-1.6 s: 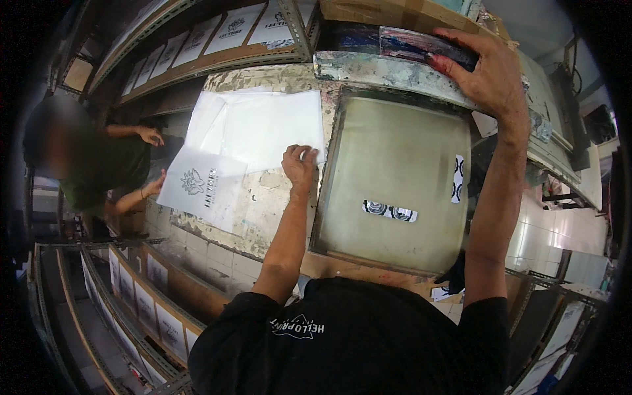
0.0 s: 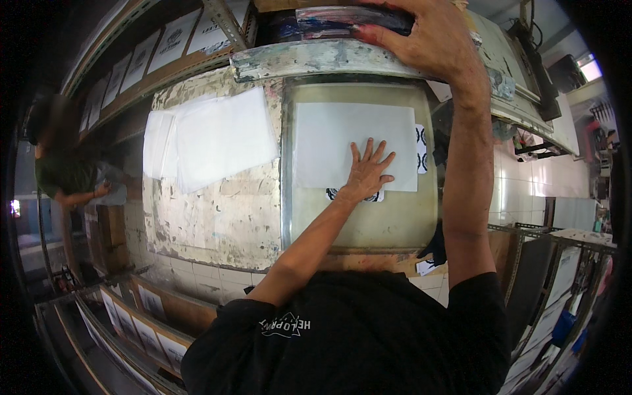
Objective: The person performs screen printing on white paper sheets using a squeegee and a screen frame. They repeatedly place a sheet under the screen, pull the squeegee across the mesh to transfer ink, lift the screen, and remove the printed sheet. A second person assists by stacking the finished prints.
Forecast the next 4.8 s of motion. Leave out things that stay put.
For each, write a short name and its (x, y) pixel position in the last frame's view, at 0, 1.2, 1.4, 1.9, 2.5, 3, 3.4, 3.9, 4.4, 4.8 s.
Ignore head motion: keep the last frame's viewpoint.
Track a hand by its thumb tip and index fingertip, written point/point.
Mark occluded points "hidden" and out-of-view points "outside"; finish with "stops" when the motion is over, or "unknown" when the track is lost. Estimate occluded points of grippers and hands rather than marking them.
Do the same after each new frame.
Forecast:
ink-stained screen printing frame: (365, 51) (361, 132) (359, 135) (359, 132) (358, 45) (350, 30) (347, 28) (347, 26) (363, 34) (364, 37)
ink-stained squeegee: (354, 22) (363, 101) (360, 76) (370, 156) (356, 21) (358, 7) (361, 11) (358, 7) (353, 9) (352, 11)
white paper sheet: (355, 146) hidden hidden hidden (356, 147) (289, 163) (213, 199) stops
white paper sheet: (227, 136) (227, 136) (227, 136) (227, 136) (227, 136) (227, 136) (227, 136) (220, 138) (340, 134) (355, 146)
left hand: (391, 178)/(391, 153) (319, 216)/(298, 193) (320, 216)/(298, 192) (316, 208)/(290, 189) (309, 171)/(294, 169) (226, 193)/(229, 193) (222, 173)/(210, 173) (260, 145)/(258, 145) (371, 164)/(369, 140) (387, 180)/(388, 156)
right hand: (363, 34)/(373, 8) (365, 113)/(355, 86) (364, 84)/(353, 65) (369, 160)/(356, 144) (368, 41)/(368, 2) (372, 23)/outside (375, 25)/outside (370, 25)/outside (362, 27)/outside (361, 29)/outside

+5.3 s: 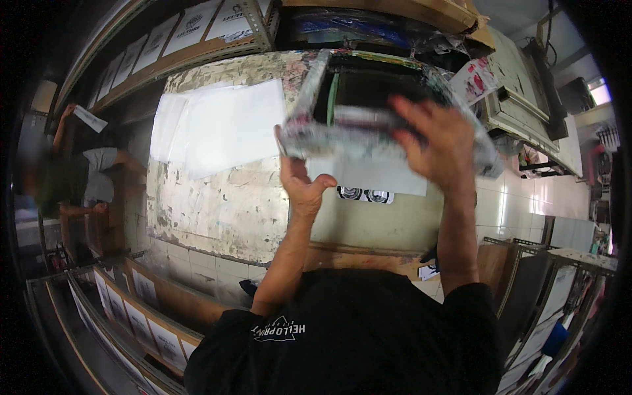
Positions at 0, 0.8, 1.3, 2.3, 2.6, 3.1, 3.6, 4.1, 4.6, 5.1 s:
ink-stained screen printing frame: (385, 104) (371, 135) (374, 133) (389, 32) (385, 37) (377, 41) (377, 38) (383, 43) (395, 50) (388, 99)
ink-stained squeegee: (380, 118) (379, 103) (383, 102) (390, 11) (391, 17) (391, 24) (390, 20) (387, 21) (389, 23) (382, 98)
white paper sheet: (375, 175) hidden hidden (368, 144) (299, 158) (211, 193) (208, 199) stops
white paper sheet: (233, 128) (233, 128) (233, 128) (233, 128) (233, 128) (233, 128) (233, 128) (329, 135) (371, 146) (370, 172)
left hand: (340, 176)/(293, 133) (329, 216)/(308, 186) (331, 214)/(307, 186) (311, 165)/(308, 167) (233, 186)/(237, 185) (182, 205)/(174, 210) (262, 142)/(260, 142) (355, 161)/(351, 142) (394, 183)/(398, 163) (362, 173)/(318, 131)
right hand: (394, 136)/(393, 101) (382, 117)/(376, 90) (383, 107)/(373, 91) (403, 26)/outside (400, 33)/(406, 3) (402, 39)/(405, 8) (401, 36)/(407, 5) (403, 37)/(407, 6) (401, 38)/(408, 15) (399, 117)/(397, 78)

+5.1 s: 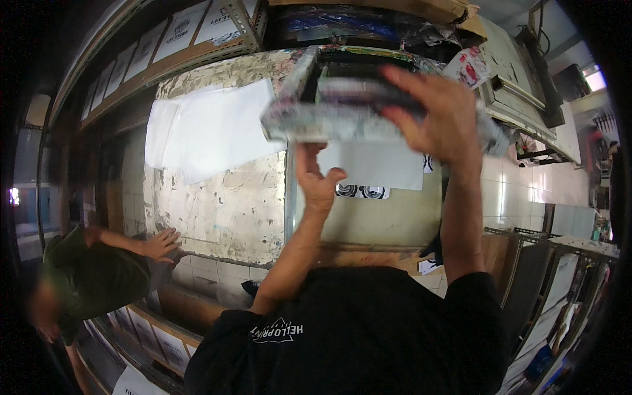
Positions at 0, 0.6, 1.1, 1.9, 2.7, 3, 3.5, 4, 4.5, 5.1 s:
ink-stained screen printing frame: (377, 94) (365, 128) (363, 131) (371, 100) (366, 26) (363, 32) (364, 29) (375, 36) (380, 40) (368, 117)
ink-stained squeegee: (370, 93) (367, 164) (366, 70) (374, 113) (378, 8) (377, 13) (378, 10) (374, 12) (374, 13) (369, 154)
white paper sheet: (370, 165) (370, 165) (370, 165) (370, 165) (288, 159) (228, 194) (228, 194) (228, 194) (228, 194) hidden
white paper sheet: (229, 131) (229, 131) (229, 131) (229, 131) (229, 131) (229, 131) (224, 130) (340, 126) (362, 143) hidden
left hand: (355, 170)/(309, 129) (326, 211)/(303, 184) (328, 213)/(303, 185) (313, 156)/(270, 134) (220, 188)/(222, 188) (175, 214)/(171, 220) (287, 141)/(283, 141) (378, 166)/(383, 151) (403, 190)/(408, 174) (328, 193)/(293, 157)
right hand: (389, 111)/(385, 72) (368, 176)/(360, 148) (374, 78)/(365, 60) (382, 144)/(384, 94) (392, 26)/outside (391, 33)/outside (389, 30)/outside (389, 28)/outside (386, 32)/(394, 1) (383, 163)/(375, 137)

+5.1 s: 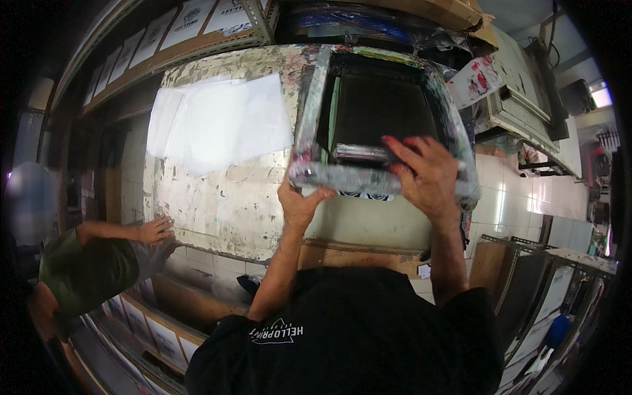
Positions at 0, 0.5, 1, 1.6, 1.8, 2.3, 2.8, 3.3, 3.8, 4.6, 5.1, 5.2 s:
ink-stained screen printing frame: (380, 118) (374, 128) (372, 130) (378, 119) (391, 93) (395, 33) (386, 33) (386, 29) (394, 37) (403, 47) (395, 91) (387, 108)
ink-stained squeegee: (380, 155) (377, 142) (381, 72) (384, 168) (396, 93) (400, 12) (404, 17) (403, 12) (400, 15) (399, 21) (396, 80) (387, 129)
white paper sheet: hidden hidden hidden hidden (369, 165) (352, 138) (220, 181) (145, 243) (145, 243) (145, 243) hidden hidden
white paper sheet: (240, 122) (240, 122) (240, 122) (240, 122) (240, 122) (240, 122) (240, 122) (233, 123) (339, 132) (354, 154) (374, 184) (374, 184)
left hand: (335, 192)/(300, 153) (329, 211)/(306, 183) (331, 211)/(306, 182) (328, 184)/(292, 160) (318, 149)/(280, 129) (294, 159)/(296, 164) (196, 189)/(182, 195) (261, 134)/(259, 135) (363, 161)/(364, 143) unknown
right hand: (393, 165)/(388, 139) (380, 155)/(372, 125) (385, 78)/(376, 61) (388, 180)/(382, 149) (403, 128)/(407, 78) (413, 29)/outside (416, 37)/(418, 3) (413, 33)/(418, 1) (413, 35)/(416, 2) (412, 40)/(418, 11) (413, 94)/(411, 58) (405, 141)/(400, 110)

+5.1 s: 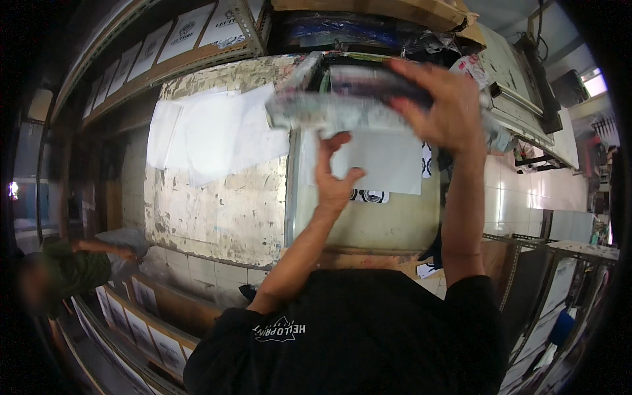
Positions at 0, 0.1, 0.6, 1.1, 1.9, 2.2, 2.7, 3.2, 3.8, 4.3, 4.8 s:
ink-stained screen printing frame: (380, 94) (375, 111) (366, 133) (363, 133) (379, 111) (382, 59) (375, 27) (371, 30) (371, 29) (371, 32) (386, 41)
ink-stained squeegee: (380, 83) (375, 131) (370, 169) (371, 67) (383, 127) (386, 41) (385, 9) (386, 12) (385, 11) (386, 13) (381, 17)
white paper sheet: (373, 163) (373, 163) (373, 163) (373, 163) (373, 163) (364, 146) (301, 150) (219, 201) stops
white paper sheet: hidden hidden (220, 131) (220, 131) (220, 131) (220, 131) (220, 131) (220, 131) (228, 134) (278, 137) (363, 137)
left hand: (374, 174)/(349, 135) (339, 177)/(292, 140) (329, 212)/(303, 187) (331, 217)/(305, 191) (320, 165)/(272, 142) (316, 172)/(301, 167) (241, 180)/(245, 184) (273, 148)/(265, 144) (271, 144)/(268, 146) (317, 154)/(310, 144) (392, 167)/(394, 145)
right hand: (398, 95)/(393, 60) (393, 141)/(386, 112) (371, 181)/(361, 151) (376, 78)/(367, 60) (386, 151)/(389, 112) (392, 57)/(396, 24) (394, 20)/outside (398, 24)/outside (394, 25)/outside (398, 24)/outside (390, 26)/(397, 5)

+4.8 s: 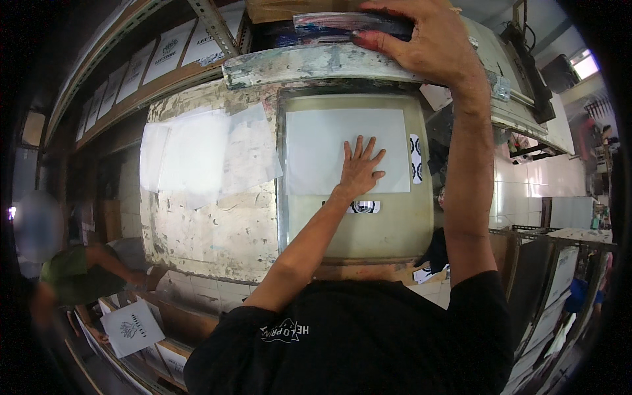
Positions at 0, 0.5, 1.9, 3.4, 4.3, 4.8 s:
ink-stained screen printing frame: (360, 53) (359, 58) (350, 145) (353, 48) (342, 49) (356, 54)
ink-stained squeegee: (354, 28) (355, 31) (355, 82) (352, 26) stops
white paper sheet: (348, 151) (350, 161) hidden (321, 170) (203, 237) (203, 237)
white paper sheet: (237, 150) (237, 150) (237, 150) (237, 150) (242, 148) (333, 153)
left hand: (383, 174)/(383, 152) (389, 186)/(389, 164) (322, 230)/(295, 203) (282, 182)/(280, 184) (284, 167)/(279, 163) (370, 166)/(363, 144)
right hand: (363, 37)/(370, 12) (363, 42)/(371, 15) (360, 87)/(351, 68) (368, 34)/(364, 4) (370, 39)/(365, 8) (363, 40)/(364, 12)

